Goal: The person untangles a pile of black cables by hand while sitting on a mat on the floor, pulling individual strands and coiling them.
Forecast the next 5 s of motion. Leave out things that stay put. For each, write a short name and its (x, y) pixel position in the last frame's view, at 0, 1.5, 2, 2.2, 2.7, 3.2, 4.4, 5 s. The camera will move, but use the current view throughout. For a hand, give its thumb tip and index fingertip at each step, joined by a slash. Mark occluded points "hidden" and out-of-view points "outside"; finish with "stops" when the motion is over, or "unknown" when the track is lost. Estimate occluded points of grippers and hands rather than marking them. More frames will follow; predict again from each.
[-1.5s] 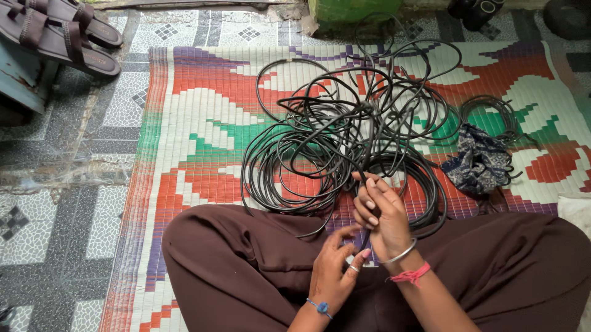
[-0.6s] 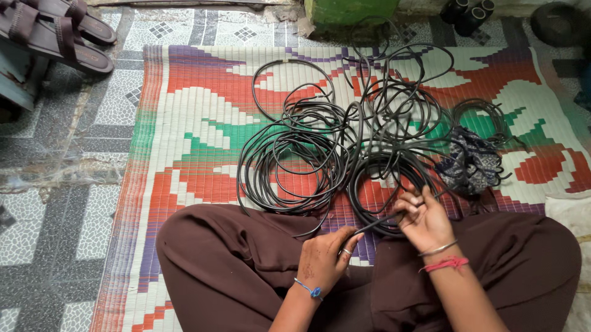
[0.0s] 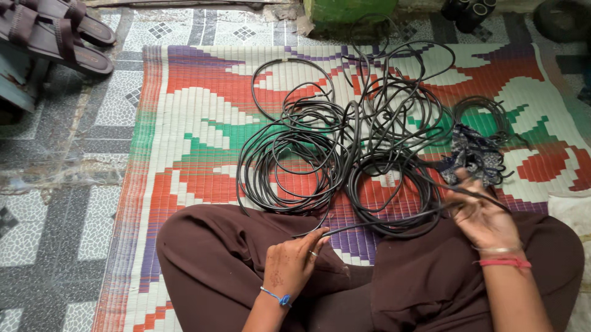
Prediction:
long black cable: (434, 211) (386, 207) (388, 207) (387, 209) (399, 206) (388, 210) (392, 221) (390, 217)
left hand: (328, 240)/(327, 226) (348, 244)/(354, 262) (348, 257)/(355, 267) (372, 242)/(376, 237) (360, 251)/(364, 239) (377, 250)/(365, 236) (368, 235)/(365, 221) (348, 242)/(355, 232)
right hand: (480, 181)/(469, 174) (374, 221)/(363, 211) (398, 204)/(395, 194) (382, 213)/(383, 207) (396, 204)/(381, 212) (387, 213)/(377, 218) (407, 206)/(389, 218) (406, 209)/(399, 199)

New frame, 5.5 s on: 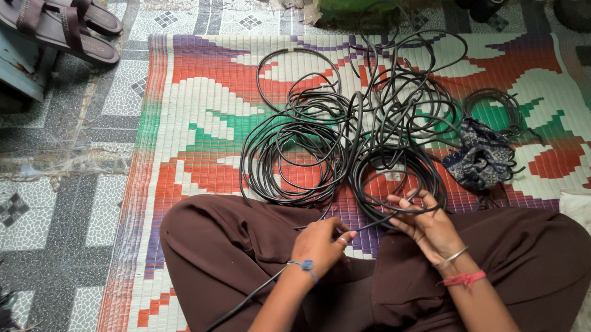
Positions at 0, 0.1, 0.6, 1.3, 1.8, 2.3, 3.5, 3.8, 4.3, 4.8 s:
long black cable: (395, 213) (395, 215) (396, 210) (400, 220) (407, 223) (398, 211) (376, 191) (388, 205) (415, 212) (405, 207)
left hand: (356, 236)/(348, 234) (377, 241)/(364, 232) (373, 236)/(366, 233) (385, 231)/(379, 242) (384, 241)/(376, 253) (374, 243)/(355, 198) (330, 170)/(338, 163) (375, 188)/(383, 187) (410, 236)/(410, 225) (408, 221)/(400, 223)
right hand: (406, 205)/(408, 196) (399, 211)/(401, 203) (405, 202)/(398, 193) (398, 203)/(404, 184) (414, 194)/(394, 187) (408, 201)/(404, 178) (373, 235)/(379, 216) (379, 217)/(379, 199) (443, 166)/(414, 174) (441, 156)/(414, 163)

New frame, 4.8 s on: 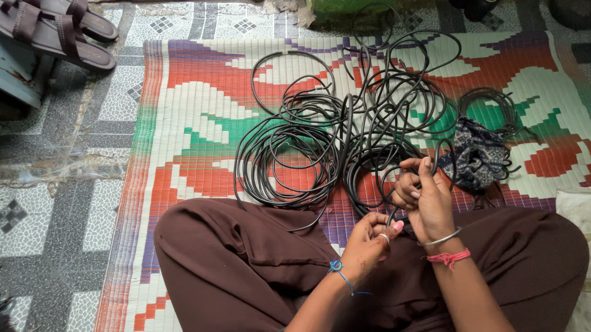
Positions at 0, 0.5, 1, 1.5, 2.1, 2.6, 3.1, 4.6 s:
long black cable: (397, 208) (405, 207) (413, 193) (399, 202) (396, 206) (400, 220) (407, 211) (413, 219)
left hand: (400, 223)/(393, 225) (378, 226)/(373, 215) (365, 232)/(352, 242) (367, 230)/(354, 232) (363, 222)/(344, 224) (375, 230)/(362, 224) (369, 230)/(351, 225) (384, 237)/(375, 235)
right hand: (430, 158)/(405, 165) (454, 159)/(433, 159) (404, 198)/(388, 184) (406, 187)/(394, 184) (414, 184)/(390, 183) (411, 208)/(394, 198) (453, 186)/(437, 175) (453, 193)/(442, 184)

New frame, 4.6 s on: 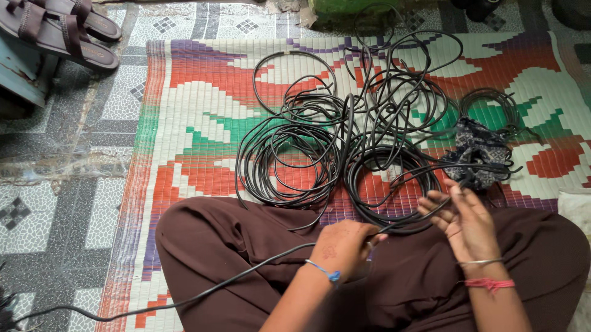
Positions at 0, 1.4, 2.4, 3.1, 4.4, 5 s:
long black cable: (416, 219) (411, 225) (398, 219) (397, 205) (404, 214) (413, 219)
left hand: (386, 238)/(377, 236) (368, 254)/(366, 246) (379, 237)/(378, 231) (372, 228)/(362, 226) (386, 225)/(379, 220) (390, 234)/(380, 233)
right hand: (455, 194)/(445, 185) (453, 196)/(444, 198) (409, 216)/(412, 198) (425, 199)/(430, 190) (427, 204)/(417, 203) (441, 198)/(431, 188)

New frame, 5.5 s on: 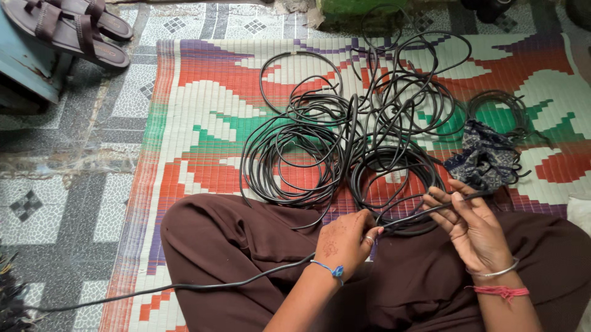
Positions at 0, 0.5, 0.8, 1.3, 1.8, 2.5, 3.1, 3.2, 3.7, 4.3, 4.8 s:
long black cable: (417, 215) (417, 212) (415, 212) (408, 203) (411, 203) (409, 201) (409, 204) (410, 207) (411, 207) (415, 202) (412, 206)
left hand: (383, 231)/(372, 227) (386, 232)/(377, 228) (403, 230)/(393, 228) (383, 228)/(374, 221) (392, 228)/(387, 221) (380, 219)/(378, 215) (383, 222)/(383, 214) (380, 224)/(381, 214) (388, 224)/(376, 216) (386, 224)/(376, 221) (392, 223)/(380, 223)
right hand: (459, 196)/(450, 183) (468, 189)/(457, 178) (445, 188)/(438, 168) (455, 175)/(429, 168) (451, 178)/(425, 167) (455, 175)/(433, 165) (436, 190)/(427, 177) (429, 194)/(425, 181) (445, 187)/(430, 174) (455, 185)/(439, 176) (442, 189)/(429, 171)

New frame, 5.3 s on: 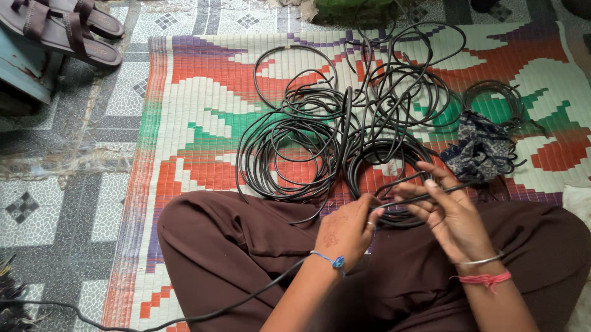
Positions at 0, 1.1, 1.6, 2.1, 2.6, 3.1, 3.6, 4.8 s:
left hand: (381, 211)/(375, 207) (369, 220)/(373, 208) (408, 217)/(402, 211) (387, 225)/(383, 224) (391, 228)/(394, 228) (396, 211)/(383, 206) (388, 216)/(380, 219) (372, 213)/(367, 224)
right hand: (432, 182)/(419, 167) (468, 178)/(457, 169) (442, 187)/(438, 181) (455, 178)/(455, 169) (465, 177)/(448, 167) (437, 183)/(437, 177) (454, 179)/(434, 171) (430, 186)/(432, 182)

